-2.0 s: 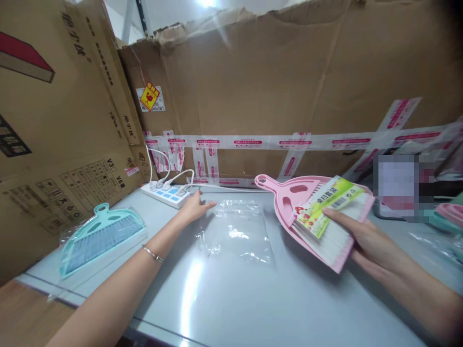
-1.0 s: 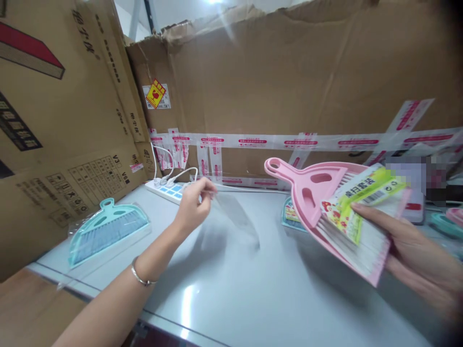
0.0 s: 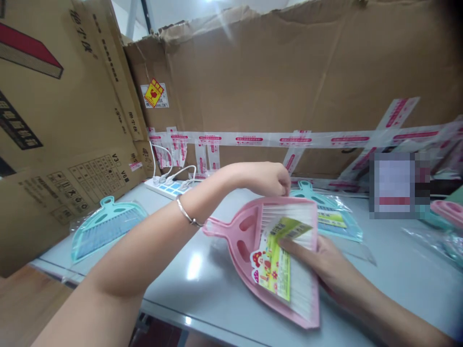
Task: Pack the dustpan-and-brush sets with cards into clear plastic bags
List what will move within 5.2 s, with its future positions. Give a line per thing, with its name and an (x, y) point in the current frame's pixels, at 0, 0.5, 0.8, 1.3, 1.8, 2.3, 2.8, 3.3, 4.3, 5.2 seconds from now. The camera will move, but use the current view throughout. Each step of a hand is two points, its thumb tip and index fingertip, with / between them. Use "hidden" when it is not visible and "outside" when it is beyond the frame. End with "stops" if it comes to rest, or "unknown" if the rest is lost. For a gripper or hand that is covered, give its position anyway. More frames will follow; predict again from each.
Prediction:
pink dustpan: (268, 258) (271, 244) (276, 237) (276, 230) (275, 246) (275, 255) (267, 243) (265, 241) (262, 228) (265, 219)
pink brush with white bristles: (259, 241) (265, 228) (270, 220) (268, 215) (264, 225) (270, 241) (264, 233) (260, 226) (258, 216) (260, 209)
green-yellow label card: (279, 258) (281, 230) (287, 226) (279, 230) (270, 237) (266, 239) (258, 221) (267, 251) (266, 224) (266, 216)
clear plastic bag: (240, 186) (237, 197) (242, 189) (246, 196) (251, 203) (253, 209) (254, 205) (261, 217) stops
left hand: (277, 193)/(285, 205) (223, 200)/(214, 221) (230, 212)/(231, 221) (268, 227)/(249, 210) (254, 232)/(249, 215) (254, 232)/(253, 228) (239, 219)/(242, 223) (250, 235)/(251, 225) (250, 244)/(258, 219) (245, 225)/(229, 215)
right hand: (276, 237)/(271, 234) (275, 231)/(275, 222) (279, 225)/(281, 217) (277, 224)/(279, 217) (292, 217)/(292, 209) (276, 227)/(272, 224) (296, 241)/(272, 212) (282, 229)/(270, 227) (283, 237)/(274, 220) (286, 233)/(282, 223)

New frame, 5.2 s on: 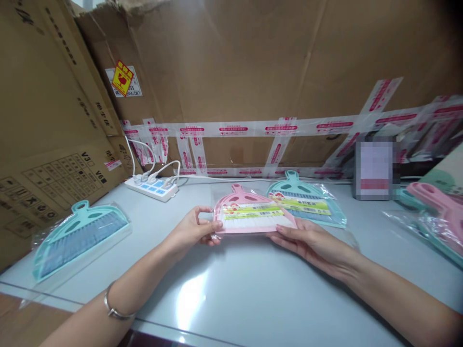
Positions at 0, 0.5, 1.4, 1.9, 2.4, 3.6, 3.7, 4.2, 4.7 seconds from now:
pink dustpan: (250, 216) (246, 215) (254, 270) (251, 275) (249, 270) (225, 202) (231, 208) (235, 214) (251, 211)
pink brush with white bristles: (245, 205) (243, 206) (250, 251) (247, 258) (248, 256) (221, 191) (228, 197) (233, 212) (249, 211)
green-yellow label card: (251, 212) (248, 210) (254, 274) (253, 280) (252, 279) (228, 206) (235, 220) (264, 249) (277, 242)
clear plastic bag: (250, 214) (246, 221) (257, 282) (251, 279) (249, 277) (227, 214) (230, 221) (215, 207) (95, 216)
left hand: (229, 224)/(214, 213) (217, 234)/(208, 212) (204, 309)/(216, 310) (208, 297)/(208, 293) (210, 288)/(205, 262) (198, 194)/(205, 199) (196, 193)/(209, 200) (202, 195)/(211, 197) (79, 197)/(65, 199)
right hand: (272, 228)/(268, 218) (268, 225)/(277, 244) unknown

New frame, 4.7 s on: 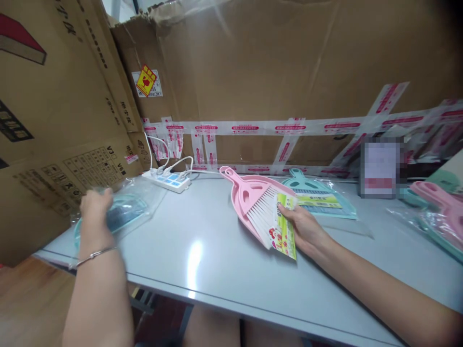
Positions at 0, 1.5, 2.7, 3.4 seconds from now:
pink dustpan: (260, 202) (219, 196) stops
pink brush with white bristles: (259, 202) (297, 230) (268, 210) (268, 199)
green-yellow label card: (285, 227) (330, 222) (340, 204) (303, 192)
teal dustpan: (318, 198) (318, 198) hidden (346, 200)
teal brush with blue bristles: (310, 189) hidden hidden (337, 192)
green-yellow label card: (318, 201) hidden hidden (344, 204)
clear plastic bag: (326, 207) hidden hidden (354, 210)
left hand: (112, 183)/(101, 184) (201, 200)/(209, 187) (271, 218)/(262, 208) (294, 230)/(283, 219)
right hand: (275, 207)/(276, 200) (295, 202)/(290, 196) (312, 187)/(321, 199) (370, 201)/(384, 202)

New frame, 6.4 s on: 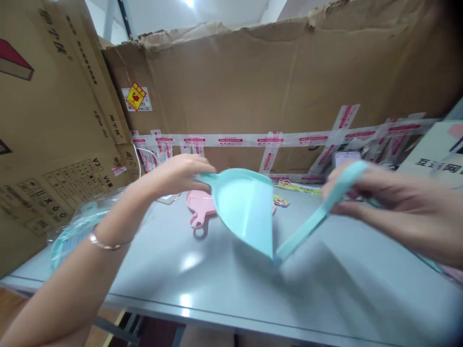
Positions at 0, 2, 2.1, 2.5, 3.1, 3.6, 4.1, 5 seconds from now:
teal dustpan: (245, 207) (215, 195) stops
teal brush with blue bristles: (322, 212) (254, 208) stops
pink dustpan: hidden (410, 235) (410, 234) (347, 166) (313, 159) (288, 167) (286, 185) (287, 186)
pink brush with white bristles: hidden (404, 222) (406, 222) (349, 159) (311, 154) (286, 164) (282, 183) (282, 183)
green-yellow label card: hidden (398, 242) (400, 244) (357, 190) (329, 196) (300, 213) stops
clear plastic bag: hidden (422, 242) (424, 242) (352, 173) (322, 159) (300, 168) (296, 178) (294, 174)
left hand: (212, 191)/(215, 185) (401, 197)/(384, 195) (402, 199)/(386, 196) (340, 136)/(337, 142) (291, 133)/(290, 136) (263, 148)/(263, 152) (259, 174)/(255, 173) (253, 174)/(247, 176)
right hand: (319, 204)/(314, 208) (405, 295)/(379, 273) (404, 298)/(377, 275) (423, 300)/(394, 278) (347, 189)/(345, 188) (308, 183)/(315, 184) (308, 189)/(313, 184) (312, 184)/(303, 187)

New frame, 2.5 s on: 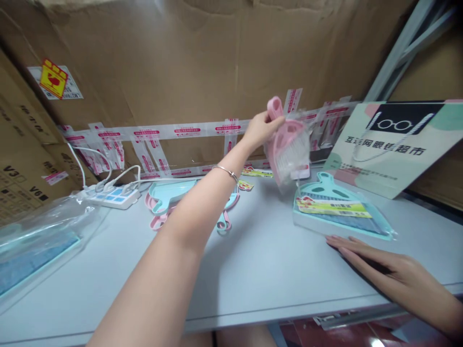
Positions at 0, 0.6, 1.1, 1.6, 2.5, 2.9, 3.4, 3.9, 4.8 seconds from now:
pink dustpan: (288, 149) (259, 145) (242, 156) (239, 174) (238, 175) (237, 177) (257, 171) (230, 181) (157, 193)
pink brush with white bristles: (288, 143) (256, 140) (239, 153) (234, 172) (232, 172) (231, 176) (252, 174) (227, 184) (207, 188)
green-yellow label card: (298, 172) (276, 180) (254, 198) stops
clear plastic bag: (291, 156) (265, 145) (251, 155) (247, 166) (243, 163) (238, 151) (159, 126) (53, 196) (53, 196)
left hand: (282, 121)/(280, 127) (239, 120)/(240, 124) (217, 139)/(218, 143) (212, 166)/(210, 165) (205, 167)/(201, 169) (210, 168)/(204, 170) (132, 161)/(130, 158) (149, 191)/(139, 165) (169, 207)/(162, 202)
right hand: (344, 257)/(326, 244) (290, 171)/(290, 171) (262, 170)/(267, 170) (261, 175)/(265, 169) (261, 170)/(255, 174) (255, 178)/(256, 173) (272, 178)/(270, 171) (242, 183)/(240, 180) (214, 172)/(216, 168)

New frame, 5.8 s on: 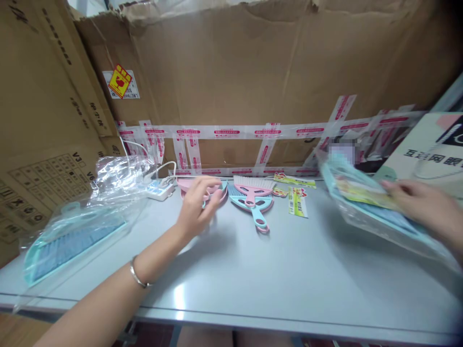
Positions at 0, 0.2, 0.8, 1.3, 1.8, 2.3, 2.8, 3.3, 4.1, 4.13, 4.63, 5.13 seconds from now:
teal dustpan: (373, 200) (273, 197) (231, 187) (242, 195) (247, 189) (271, 181) (280, 189) (273, 194) (278, 196) (277, 194) (261, 196) (223, 184)
teal brush with blue bristles: (362, 188) (265, 185) (224, 178) (237, 186) (239, 181) (260, 173) (265, 182) (261, 186) (265, 185) (265, 184) (256, 187) (223, 176)
green-yellow label card: (367, 195) (272, 202) (247, 203) (258, 217) (265, 211) (274, 208) (282, 206) (279, 209) (287, 201) (290, 199) (283, 203) (299, 197)
clear plastic bag: (382, 212) (286, 216) (235, 194) (242, 198) (238, 186) (260, 180) (255, 186) (249, 189) (163, 145) (149, 147) (130, 167) (130, 167)
left hand: (220, 191)/(224, 184) (232, 184)/(234, 186) (198, 176)/(203, 176) (209, 175)/(209, 176) (209, 174)/(207, 183) (224, 166)/(220, 172) (224, 167)/(220, 178) (221, 177)/(213, 188) (154, 155)/(154, 166) (143, 154)/(145, 165) (219, 182)/(219, 182) (210, 170)/(204, 160)
right hand: (365, 182)/(372, 189) (285, 172)/(290, 180) (252, 204)/(248, 205) (255, 207)/(256, 198) (261, 205)/(261, 201) (271, 199)/(269, 197) (276, 197)/(275, 188) (273, 200)/(273, 191) (281, 194)/(281, 190) (282, 194)/(281, 189) (272, 198)/(269, 189) (302, 178)/(319, 168)

